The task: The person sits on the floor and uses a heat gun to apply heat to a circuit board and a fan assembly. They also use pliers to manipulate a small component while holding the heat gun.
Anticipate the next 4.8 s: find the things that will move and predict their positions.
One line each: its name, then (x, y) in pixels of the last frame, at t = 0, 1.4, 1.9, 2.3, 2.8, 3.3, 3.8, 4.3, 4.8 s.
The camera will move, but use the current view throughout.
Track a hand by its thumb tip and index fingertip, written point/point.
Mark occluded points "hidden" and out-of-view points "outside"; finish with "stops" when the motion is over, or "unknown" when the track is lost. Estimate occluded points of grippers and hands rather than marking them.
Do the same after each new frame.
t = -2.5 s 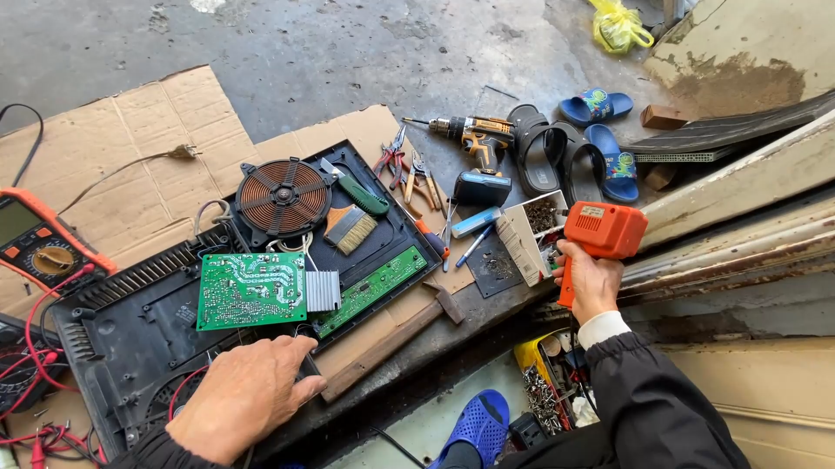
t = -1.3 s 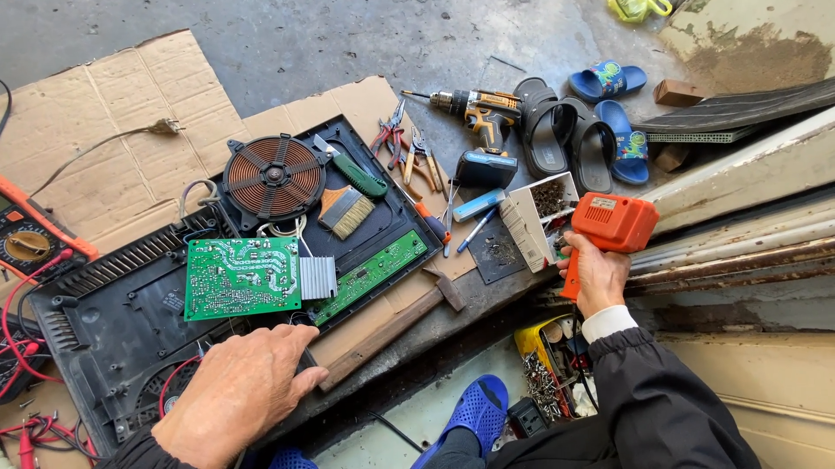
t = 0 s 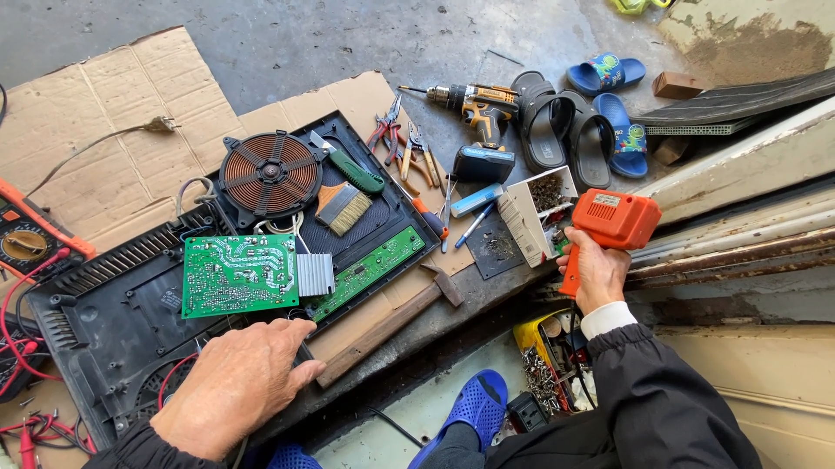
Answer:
orange soldering gun: (612, 223) (604, 220) (588, 208) (593, 215) (584, 213) stops
left hand: (317, 368)/(306, 331) (317, 365)/(306, 324) (317, 353)/(306, 321) (314, 347)/(307, 317) (298, 347)/(287, 316) stops
right hand: (570, 229)/(578, 226) (563, 228)/(570, 223) (553, 230)/(555, 229) (559, 230)/(558, 230) (554, 231)/(554, 232) (558, 229)/(556, 229) stops

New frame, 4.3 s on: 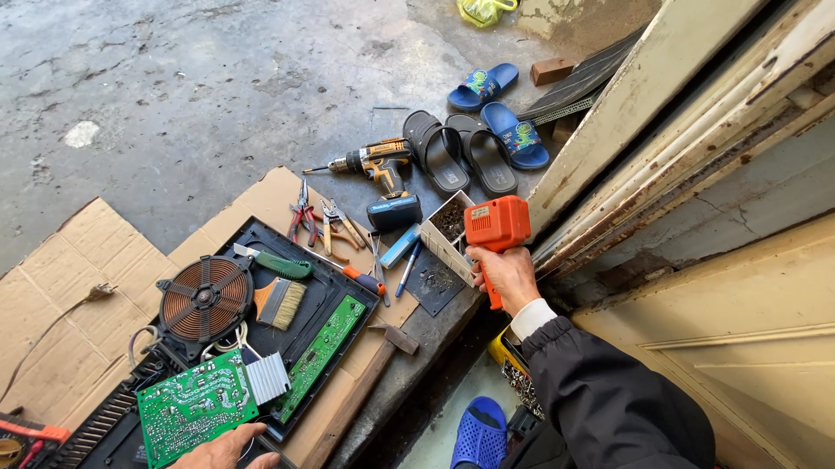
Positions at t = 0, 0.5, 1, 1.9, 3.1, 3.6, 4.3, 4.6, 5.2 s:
left hand: (279, 451)/(266, 426) (282, 450)/(265, 423) (282, 448)/(266, 421) (281, 449)/(266, 423) (281, 450)/(266, 421) (282, 449)/(267, 421) (280, 450)/(266, 421) (280, 447)/(265, 424) outside/(258, 437)

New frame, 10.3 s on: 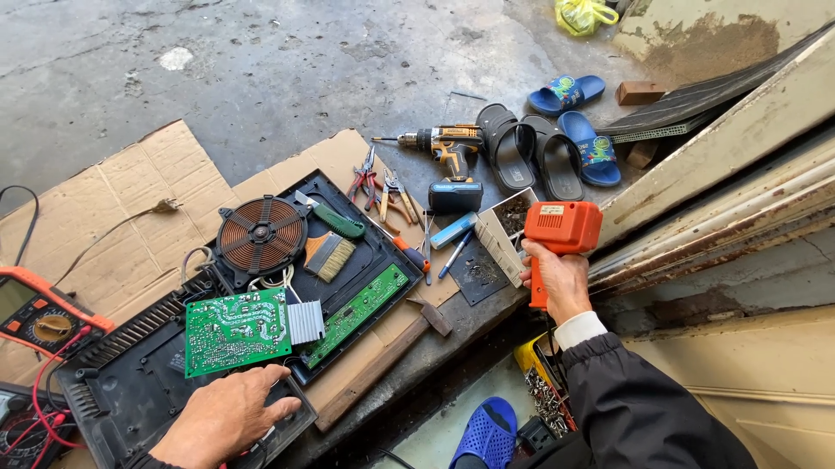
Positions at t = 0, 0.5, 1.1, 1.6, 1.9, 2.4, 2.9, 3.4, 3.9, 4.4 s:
orange soldering gun: (561, 229) (565, 230) (623, 272) (706, 347) (764, 406) (593, 367) (589, 344) (588, 334) (545, 317) (534, 313)
left hand: (298, 402)/(286, 376) (296, 401)/(287, 365) outside/(367, 424) unknown
right hand: (525, 243)/(529, 238) (531, 243)/(540, 239) (648, 251)/(624, 226) (668, 303)/(717, 254) (657, 344)/(716, 292) (526, 373)/(534, 384) (556, 337)/(533, 342) (548, 330)/(534, 338) (505, 326)/(513, 323) (497, 319)/(507, 314)

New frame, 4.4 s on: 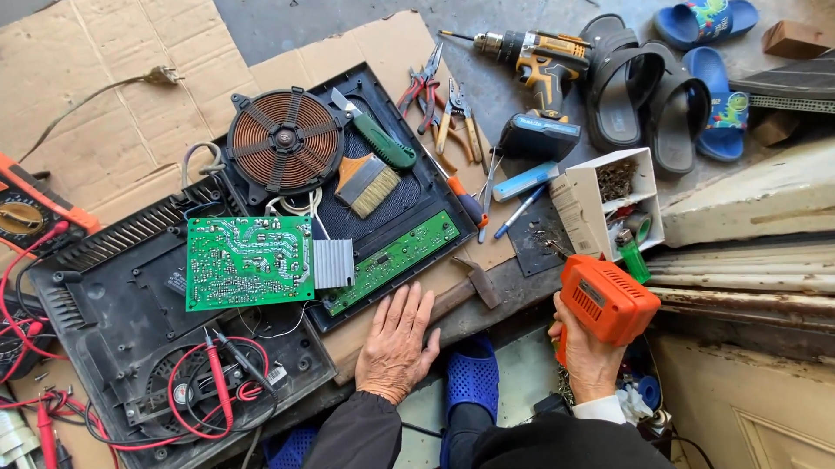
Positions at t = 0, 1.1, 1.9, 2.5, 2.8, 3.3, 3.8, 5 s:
orange soldering gun: (607, 301) (603, 296) (599, 292) (599, 290) (598, 290) (594, 294) (598, 292) (585, 331)
right hand: (559, 297)/(569, 292) (558, 292)/(571, 283) (554, 289)/(565, 284) (554, 288)/(561, 288) (554, 289)/(561, 285) (549, 295)/(559, 288) (552, 292)/(563, 284) (622, 341)/(594, 303)

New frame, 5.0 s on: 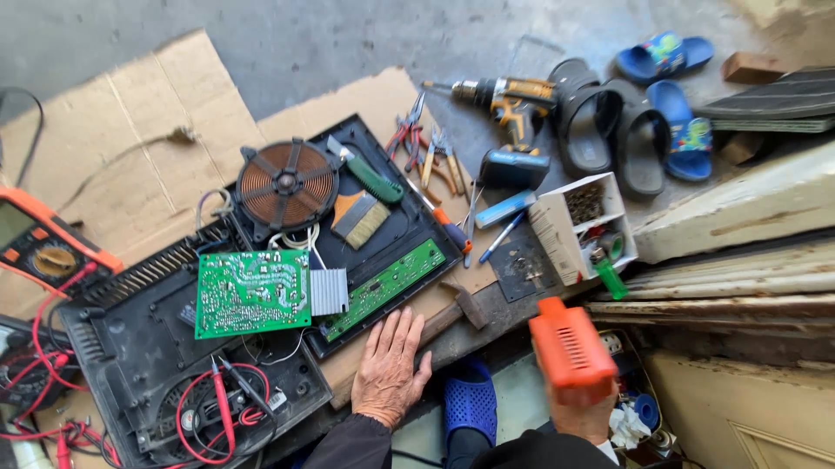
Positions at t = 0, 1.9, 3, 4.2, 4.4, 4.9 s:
orange soldering gun: (573, 349) (366, 358) outside outside outside outside
red-handled long-nose pliers: (408, 129) (411, 129) (506, 431) (501, 466) (501, 461) outside
left hand: (427, 352)/(422, 315) (373, 353)/(398, 336) outside/(328, 441) outside/(369, 460) outside/(369, 461) outside
right hand: (607, 357)/(580, 322) (413, 120)/(435, 132) (486, 401)/(475, 381) outside/(486, 440) outside/(487, 446) outside

